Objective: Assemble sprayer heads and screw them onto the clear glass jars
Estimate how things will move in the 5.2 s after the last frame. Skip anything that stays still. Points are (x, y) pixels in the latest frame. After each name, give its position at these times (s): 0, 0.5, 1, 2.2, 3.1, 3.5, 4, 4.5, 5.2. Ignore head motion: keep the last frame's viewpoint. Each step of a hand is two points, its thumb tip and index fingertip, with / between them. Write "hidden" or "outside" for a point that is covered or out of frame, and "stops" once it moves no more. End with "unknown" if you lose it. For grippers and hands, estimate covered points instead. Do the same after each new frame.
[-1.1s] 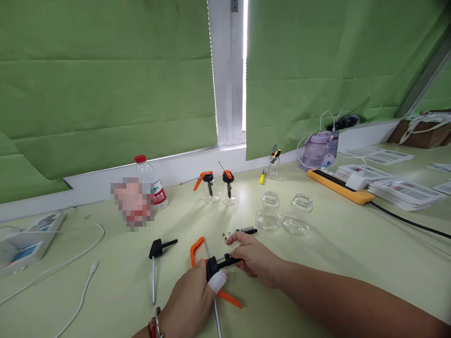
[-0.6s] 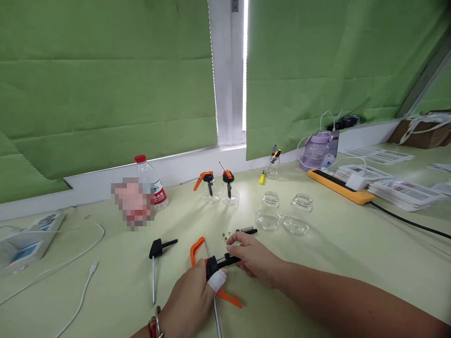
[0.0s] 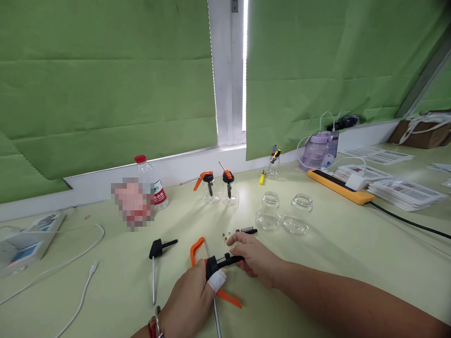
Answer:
black sprayer head with orange trigger: (212, 268) (214, 265) (215, 268) (215, 268) (219, 277) (222, 292) (229, 313) (230, 317) (225, 295)
black plastic piece with spring: (234, 259) (241, 250) (248, 240) (252, 235) (253, 243) (251, 241) (245, 242) (250, 238) (250, 238)
tiny clear ring: hidden hidden hidden hidden hidden hidden (208, 280) (208, 280) (220, 255)
left hand: (221, 270)/(219, 280) (220, 269)/(215, 284) (221, 273)/(212, 288) (221, 275)/(213, 287) (221, 289)/(212, 294) (222, 309)/(210, 311) (222, 337)/(213, 334) outside unknown
right hand: (235, 255)/(230, 246) (243, 251)/(244, 248) (251, 237)/(251, 240) (255, 228)/(265, 239) (257, 249)/(259, 247) (257, 243)/(255, 244) (246, 244)/(243, 248) (230, 293)/(209, 276) (245, 256)/(227, 237)

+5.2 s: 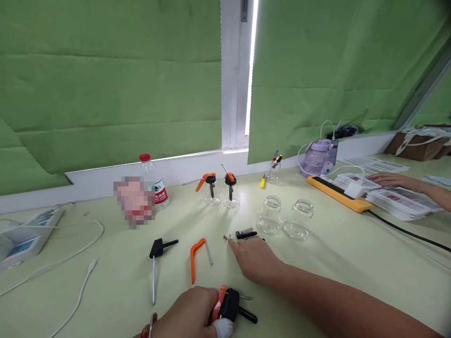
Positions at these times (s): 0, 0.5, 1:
black sprayer head with orange trigger: (227, 296) (224, 282) (226, 274)
tiny clear ring: (223, 256) (231, 240) (231, 240)
right hand: (246, 258)/(228, 238) (228, 275)/(228, 279) (229, 286)/(223, 274)

